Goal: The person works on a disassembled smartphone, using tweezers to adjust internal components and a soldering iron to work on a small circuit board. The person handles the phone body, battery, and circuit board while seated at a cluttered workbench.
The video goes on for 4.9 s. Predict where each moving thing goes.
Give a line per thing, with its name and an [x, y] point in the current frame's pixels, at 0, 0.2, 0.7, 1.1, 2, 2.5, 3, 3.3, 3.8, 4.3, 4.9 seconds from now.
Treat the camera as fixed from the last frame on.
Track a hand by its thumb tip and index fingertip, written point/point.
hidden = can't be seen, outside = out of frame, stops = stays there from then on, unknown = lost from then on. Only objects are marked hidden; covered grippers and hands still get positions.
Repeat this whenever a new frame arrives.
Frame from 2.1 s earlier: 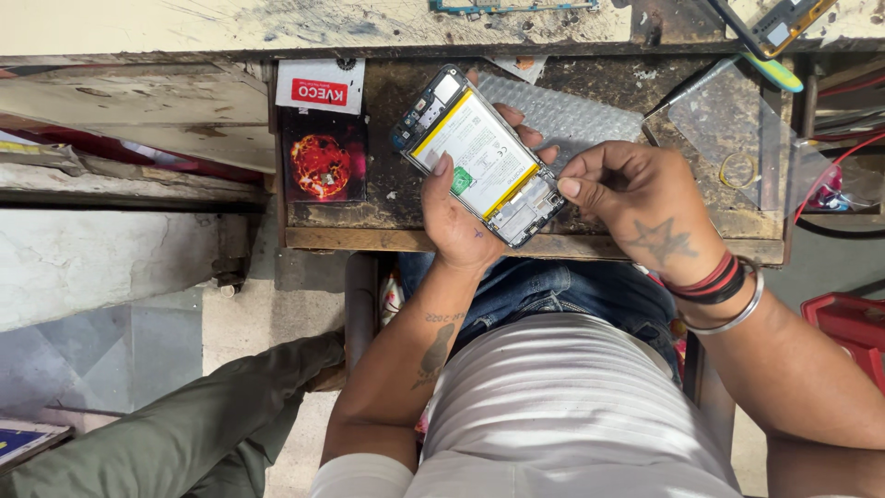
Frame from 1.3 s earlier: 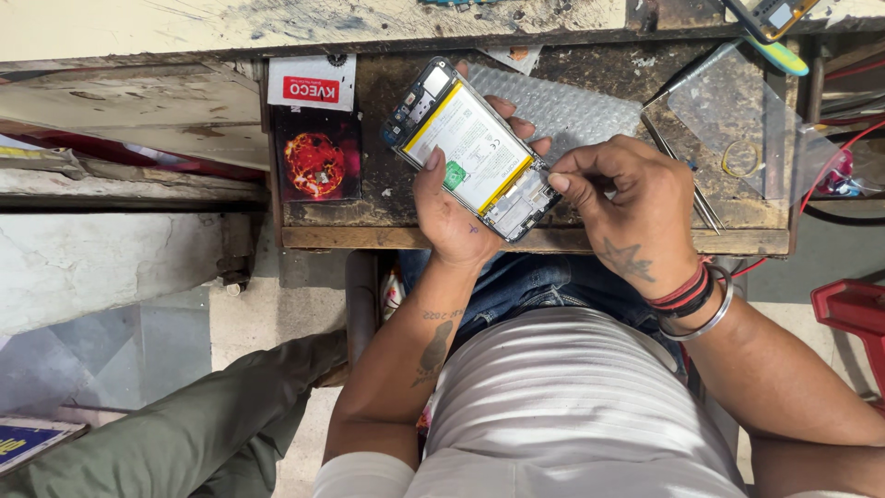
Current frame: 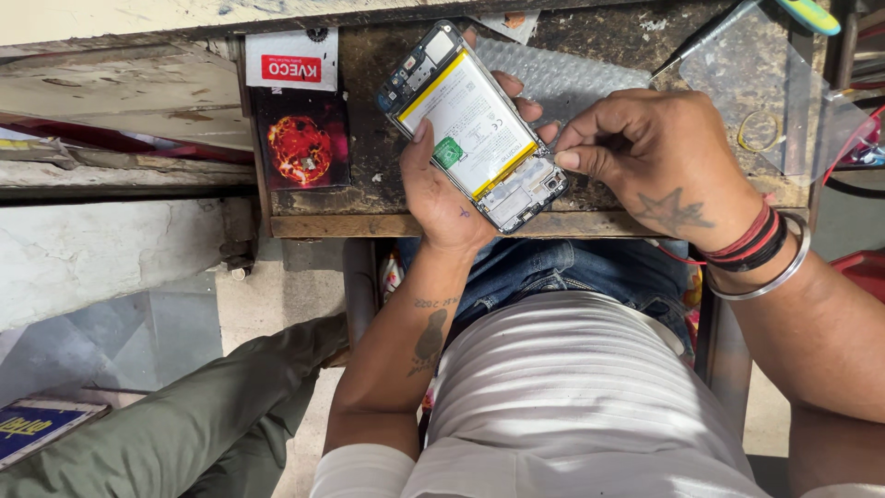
opened smartphone body with battery: [473, 127] [473, 126] [472, 125] [472, 125] [465, 132] [464, 140] [458, 131] [457, 133] [462, 130] [488, 131] [494, 133]
long metal tweezers: [654, 107] [654, 107] [654, 107] [654, 107] [654, 107] [654, 107] [663, 137] [783, 120] [733, 163] [687, 147] [646, 165]
left hand: [416, 121]/[465, 54] [416, 122]/[464, 54] [415, 122]/[462, 57] [417, 124]/[464, 57] [404, 128]/[459, 68] [406, 129]/[470, 83] [406, 126]/[468, 77] [408, 123]/[471, 80] [409, 111]/[472, 79] [436, 107]/[492, 67] [436, 103]/[498, 63]
right hand: [560, 157]/[566, 143] [559, 157]/[569, 142] [558, 159]/[571, 148] [559, 159]/[570, 143] [617, 174]/[622, 162] [648, 149]/[653, 135] [675, 150]/[699, 132] [741, 126]/[795, 124] [715, 173]/[768, 152] [620, 168]/[651, 159] [576, 167]/[593, 161]

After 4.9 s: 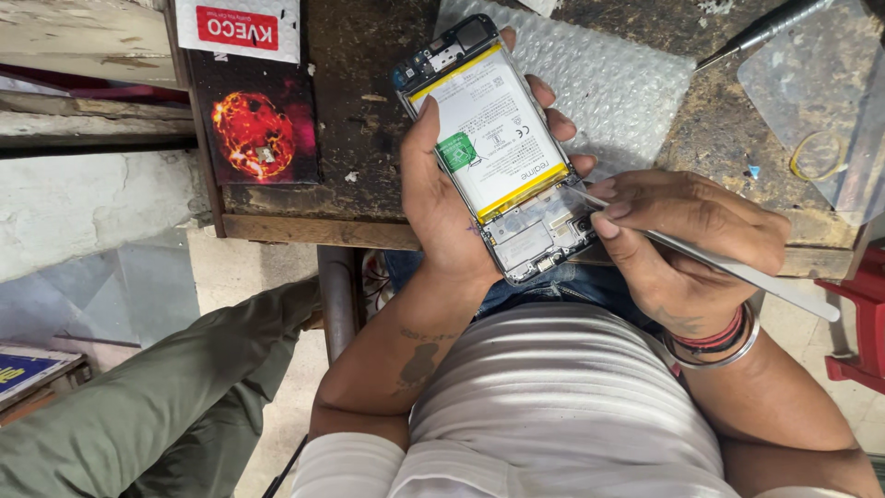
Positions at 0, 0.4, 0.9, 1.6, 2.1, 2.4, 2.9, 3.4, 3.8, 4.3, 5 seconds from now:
opened smartphone body with battery: [495, 149] [497, 149] [498, 148] [495, 142] [497, 138] [498, 139] [501, 137] [503, 131] stops
long metal tweezers: [698, 252] [689, 254] [686, 258] [679, 255] [686, 246] [685, 244] [678, 246] [681, 243] [675, 246] [664, 256] [692, 245]
left hand: [423, 107]/[507, 56] [425, 107]/[509, 52] [433, 108]/[510, 69] [427, 100]/[508, 56] [431, 91]/[512, 50] [434, 94]/[514, 45] [436, 91]/[515, 42] [438, 88]/[516, 33] [439, 88]/[517, 33] [440, 89]/[514, 33] [442, 90]/[519, 28]
right hand: [596, 210]/[619, 206] [593, 212]/[604, 202] [586, 210]/[598, 203] [583, 210]/[594, 199] [594, 198]/[607, 190] [592, 195]/[604, 191] [591, 188]/[601, 180] [589, 191]/[604, 170] [588, 190]/[601, 169] [585, 186]/[595, 172] [617, 179]/[630, 170]

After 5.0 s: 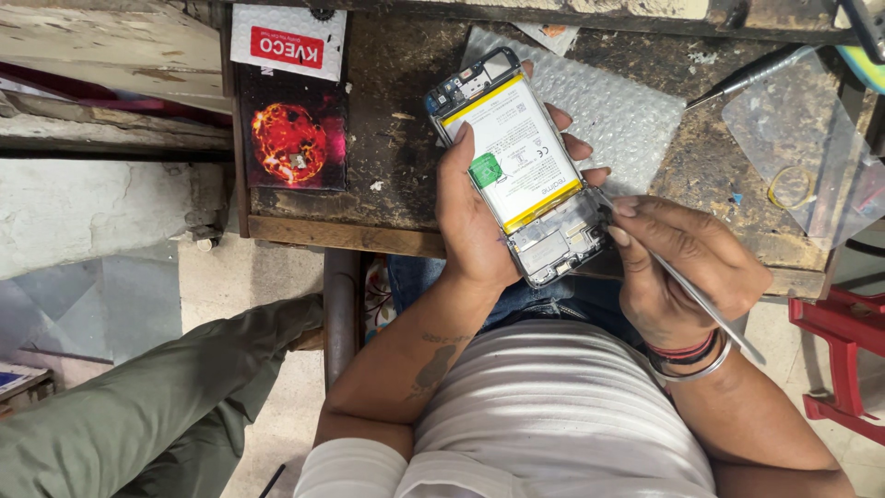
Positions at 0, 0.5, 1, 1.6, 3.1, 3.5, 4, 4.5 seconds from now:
opened smartphone body with battery: [516, 167] [524, 168] [526, 170] [541, 169] [548, 170] [554, 174] [561, 178] [556, 184]
long metal tweezers: [678, 277] [728, 257] [736, 238] [661, 268] [666, 259] [686, 250] [700, 249] [779, 220]
left hand: [459, 132]/[528, 83] [460, 129]/[539, 77] [467, 131]/[547, 78] [497, 137]/[572, 95] [504, 135]/[582, 99] [508, 140]/[586, 100] [512, 139]/[588, 90] [502, 138]/[573, 103]
right hand: [612, 216]/[624, 209] [668, 224]/[671, 206] [688, 205]/[678, 190] [641, 227]/[621, 207] [626, 191]/[644, 197] [646, 184]/[663, 188] [656, 186]/[672, 188] [760, 216]/[709, 201]

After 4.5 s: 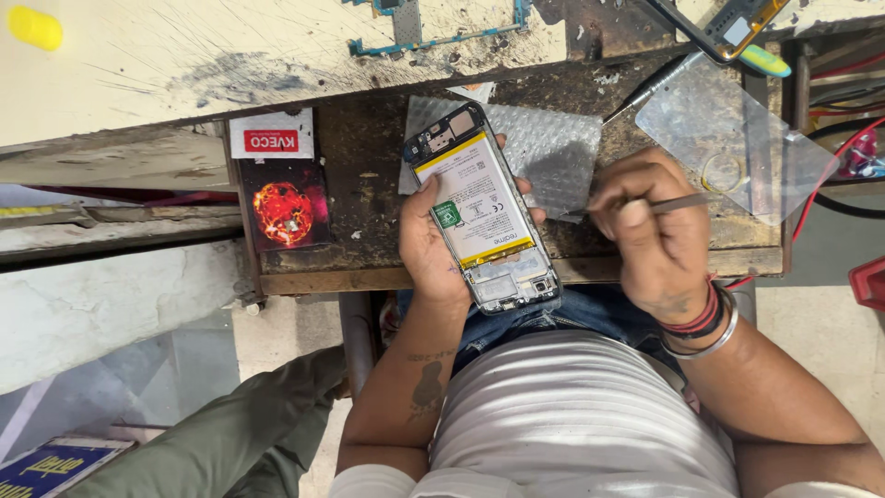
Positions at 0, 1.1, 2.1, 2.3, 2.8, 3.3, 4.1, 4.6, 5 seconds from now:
opened smartphone body with battery: [483, 208] [473, 210] [482, 213] [483, 215] [483, 210] [483, 207] [485, 209] [502, 236] [543, 281]
long metal tweezers: [664, 206] [756, 207] [639, 159] stops
left hand: [427, 179]/[483, 141] [448, 184]/[468, 164] [472, 183]/[484, 169] [470, 182]/[483, 168] [466, 178]/[478, 167] [463, 178]/[475, 163] [467, 182]/[470, 161] [502, 205]/[510, 170] [552, 237]/[585, 202]
right hand: [627, 207]/[603, 201] [704, 203]/[748, 179] [594, 213]/[600, 195] [605, 209]/[610, 194] [570, 255]/[569, 243] [555, 262]/[549, 239] [566, 255]/[553, 228] [608, 260]/[610, 253] [619, 289]/[617, 279]

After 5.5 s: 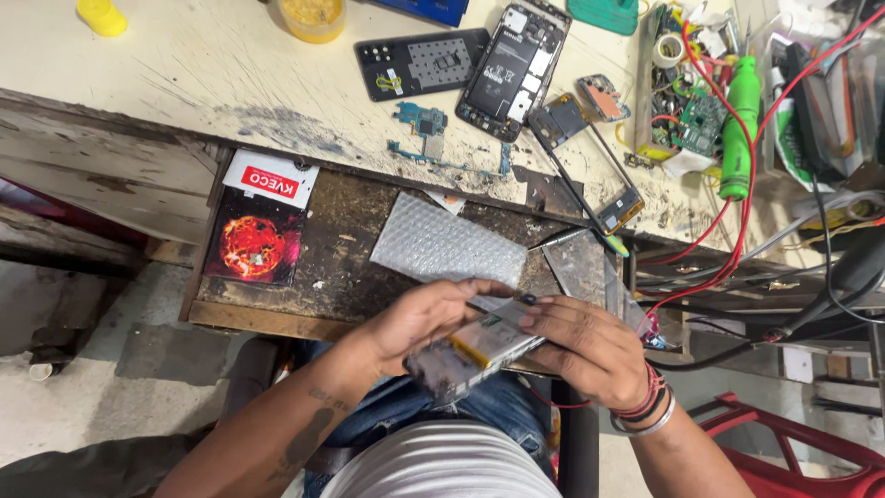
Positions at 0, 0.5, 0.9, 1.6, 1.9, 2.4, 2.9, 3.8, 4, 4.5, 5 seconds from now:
opened smartphone body with battery: [481, 346] [466, 264] [461, 252] [448, 251] [446, 252] [446, 252] [444, 252] stops
left hand: [461, 287]/[505, 298] [454, 245]/[445, 217] [456, 253]/[435, 196] [440, 258]/[428, 203] [439, 259]/[427, 206] [438, 259]/[426, 208] stops
right hand: [537, 355]/[539, 341] [504, 304]/[502, 296] [511, 279]/[519, 276] [476, 284]/[478, 275] [477, 289]/[474, 278] [483, 296]/[472, 274] [484, 289]/[464, 265] [480, 286]/[466, 269] [477, 280]/[467, 266] [473, 278]/[470, 264] [483, 296]/[464, 274]

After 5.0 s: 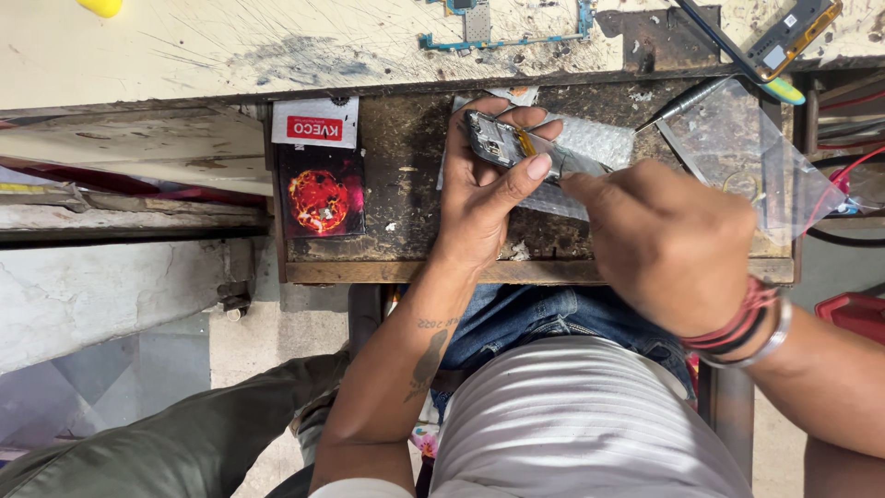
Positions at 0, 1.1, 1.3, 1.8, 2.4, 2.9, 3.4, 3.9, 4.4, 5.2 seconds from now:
left hand: [540, 166]/[505, 106] [547, 178]/[508, 114] [544, 178]/[506, 111] [545, 179]/[506, 112] [548, 186]/[508, 114] [545, 185]/[508, 109] [543, 181]/[507, 113] [543, 181]/[507, 110] stops
right hand: [602, 201]/[572, 178] [589, 183]/[577, 170] [595, 194]/[578, 180] [602, 205]/[578, 186] [586, 189]/[571, 178] [580, 189]/[568, 176] [588, 189]/[584, 177] [596, 202]/[579, 186] [592, 213]/[574, 192] [590, 219]/[571, 197]

